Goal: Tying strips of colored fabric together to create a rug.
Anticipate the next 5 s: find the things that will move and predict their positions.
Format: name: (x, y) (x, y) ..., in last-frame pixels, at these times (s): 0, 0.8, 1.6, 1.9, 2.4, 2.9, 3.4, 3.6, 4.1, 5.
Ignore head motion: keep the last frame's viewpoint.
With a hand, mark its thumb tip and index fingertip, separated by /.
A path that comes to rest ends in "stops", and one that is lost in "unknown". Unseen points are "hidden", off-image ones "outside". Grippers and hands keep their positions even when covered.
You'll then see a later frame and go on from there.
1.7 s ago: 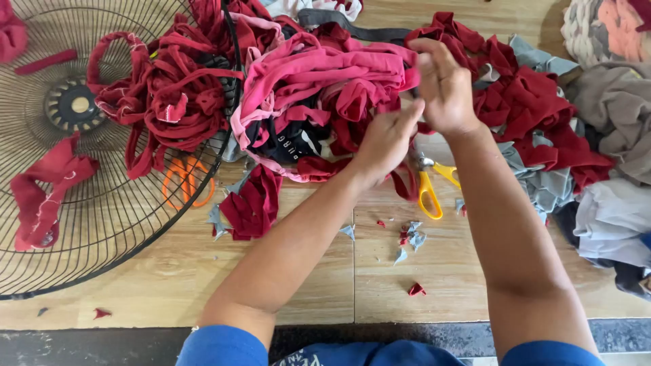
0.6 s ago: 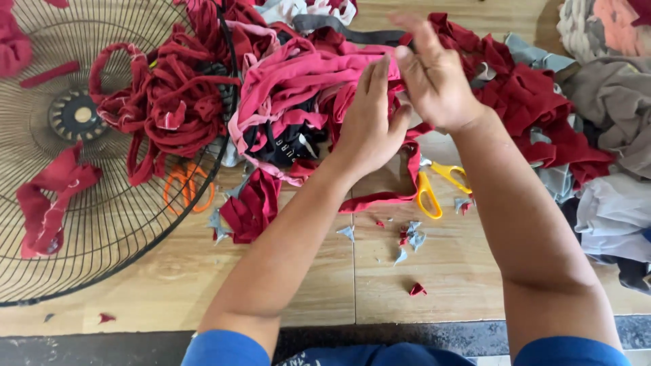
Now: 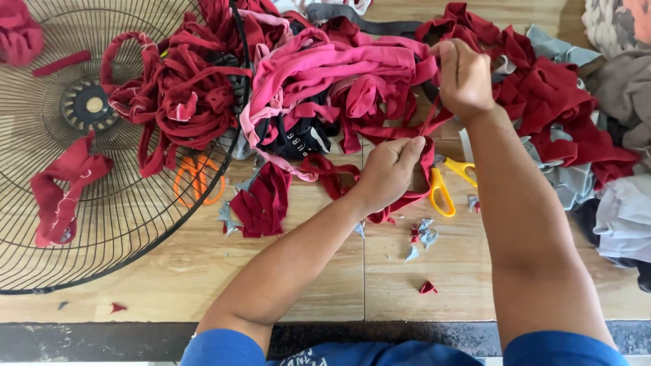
long dark red fabric strip: (427, 127) (419, 163) (430, 121) (448, 150) (409, 179) (415, 131) (421, 123) (423, 126) (399, 138) (400, 143)
left hand: (420, 140)/(416, 168) (402, 139)/(391, 83) (428, 152)/(437, 155) (438, 174)/(431, 192) (395, 141)/(390, 95) (414, 139)/(403, 164) (417, 143)/(404, 168) (418, 146)/(408, 168) (349, 102)/(353, 92) (350, 105)/(362, 89)
right hand: (446, 43)/(433, 51) (405, 74)/(397, 56) (453, 38)/(439, 37) (508, 30)/(498, 35) (388, 96)/(377, 59) (422, 70)/(408, 61) (453, 48)/(439, 39) (462, 43)/(446, 35) (448, 98)/(448, 83) (419, 147)/(412, 131)

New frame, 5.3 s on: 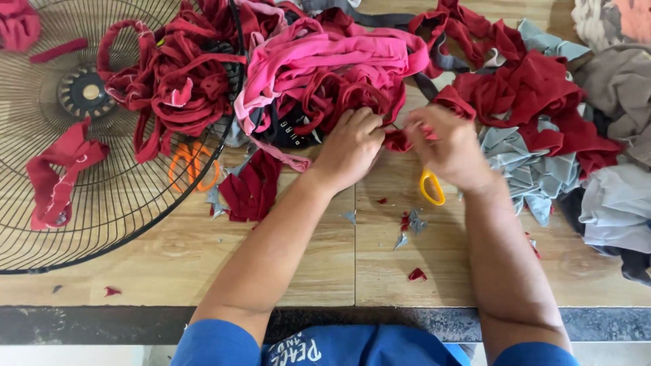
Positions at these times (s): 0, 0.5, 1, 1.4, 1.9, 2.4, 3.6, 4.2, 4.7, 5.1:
long dark red fabric strip: (397, 138) (393, 150) (428, 142) (443, 147) (446, 120) (409, 141) (399, 170) (450, 152) (383, 181) (404, 132)
left hand: (381, 141)/(381, 133) (395, 131)/(386, 155) (424, 167)/(413, 185) (433, 185)/(417, 199) (381, 138)/(387, 103) (407, 138)/(400, 169) (402, 131)/(381, 169) (447, 197)/(415, 215) (386, 120)/(403, 130) (404, 137)/(391, 170)
right hand: (410, 131)/(403, 120) (399, 105)/(387, 80) (445, 85)/(437, 67) (490, 64)/(487, 45) (370, 117)/(375, 64) (414, 89)/(401, 69) (389, 101)/(403, 63) (486, 69)/(481, 50) (377, 105)/(382, 70) (422, 87)/(412, 66)

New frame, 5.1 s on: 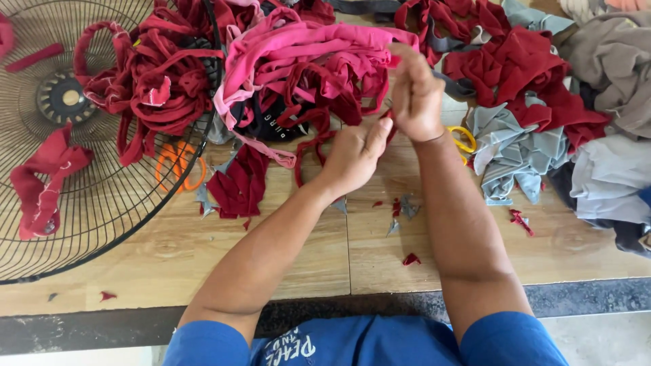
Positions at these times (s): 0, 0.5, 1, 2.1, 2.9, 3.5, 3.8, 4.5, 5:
long dark red fabric strip: (388, 118) (437, 136) (352, 89) (358, 90) (424, 136) (428, 132) (426, 133) (365, 126) (350, 133)
left hand: (386, 123)/(376, 157) (421, 176)/(402, 198) (350, 111)/(349, 68) (340, 88)/(345, 106) (403, 151)/(402, 152) (404, 161)/(402, 159) (404, 164)/(398, 161) (327, 113)/(330, 110) (318, 108)/(341, 98)
right hand: (403, 70)/(390, 49) (497, 45)/(486, 26) (416, 64)/(411, 59) (387, 97)/(380, 86) (513, 56)/(517, 69) (520, 17)/(514, 12) (522, 14)/(518, 22) (437, 84)/(442, 92) (447, 85)/(447, 64)

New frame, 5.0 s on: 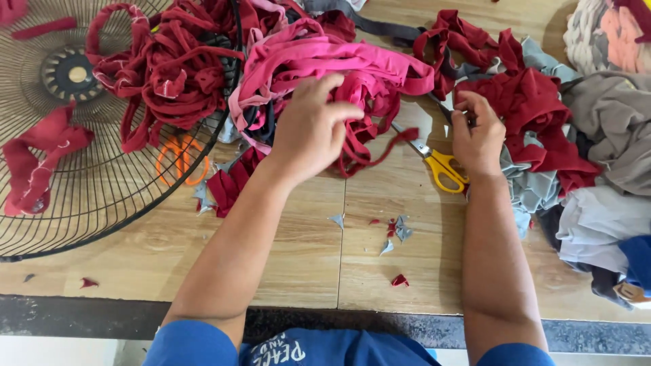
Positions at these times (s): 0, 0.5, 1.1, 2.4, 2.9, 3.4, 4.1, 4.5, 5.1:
long dark red fabric strip: (361, 147) (369, 147) (201, 65) (153, 82) (164, 52) stops
dark gray fabric strip: (389, 29) (389, 29) (389, 29) (389, 29) (389, 29) (391, 27) (407, 44) (396, 89) (395, 111)
left hand: (337, 120)/(360, 113) (363, 143)/(379, 141) (176, 49)/(191, 20) (274, 41)/(277, 5) (391, 124)/(399, 115) (384, 111)/(386, 83) (402, 111)/(412, 108) (310, 59)/(319, 57) (325, 61)/(334, 53)
right hand: (457, 114)/(459, 94) (453, 111)/(448, 104) (458, 109)/(456, 98) (457, 102)/(460, 90) (459, 95)/(462, 82) (451, 72)/(460, 63) (443, 89)/(437, 89) (443, 99)/(438, 104) (483, 85)/(481, 91)

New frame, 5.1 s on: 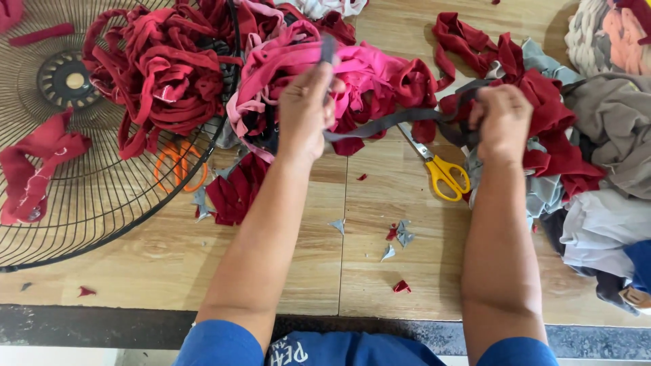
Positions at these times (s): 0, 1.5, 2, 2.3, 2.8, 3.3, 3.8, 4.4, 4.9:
dark gray fabric strip: (397, 119) (375, 139) (380, 140) (380, 142) (362, 132) (435, 104) (393, 132) (409, 149) (423, 141)
left hand: (326, 70)/(336, 62) (379, 122)/(385, 111) (381, 122)/(382, 118) (391, 116)/(391, 118) (319, 74)/(319, 86) (348, 83)/(344, 88) (316, 70)/(314, 74) (411, 157)/(406, 148) (384, 129)/(380, 127)
right hand: (484, 93)/(482, 99) (388, 119)/(398, 100) (391, 126)/(391, 121) (395, 121)/(396, 115) (387, 117)/(386, 112) (524, 91)/(532, 82) (450, 122)/(454, 111) (424, 136)/(410, 125) (479, 112)/(473, 103)

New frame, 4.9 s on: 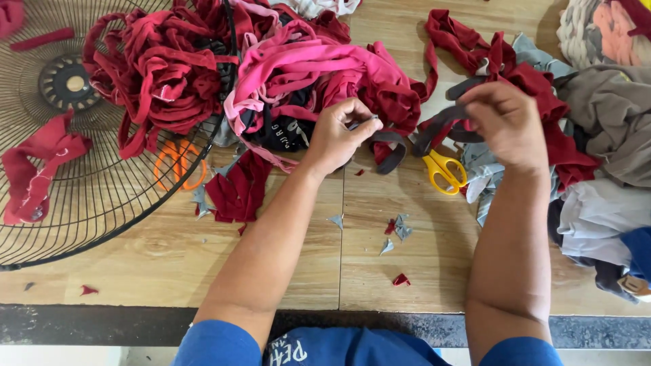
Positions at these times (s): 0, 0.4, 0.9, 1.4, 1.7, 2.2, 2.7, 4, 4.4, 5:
dark gray fabric strip: (417, 137) (399, 129) (445, 145) (417, 135) (397, 140) (373, 135) (367, 130) (375, 131) stops
left hand: (378, 126)/(374, 124) (382, 117)/(377, 115) (395, 149)/(387, 142) (395, 145)/(386, 135) (393, 146)/(389, 137) (377, 121)/(375, 115) (379, 113)/(369, 101) (372, 115)/(375, 108) (369, 117)/(374, 110) (378, 119)/(380, 111)
right hand: (472, 107)/(465, 98) (427, 125)/(424, 106) (455, 115)/(459, 108) (457, 105)/(456, 105) (424, 128)/(407, 114) (385, 130)/(385, 124) (383, 125)/(382, 119) (387, 117)/(388, 117) (385, 121)/(385, 120) (396, 109)/(393, 102)

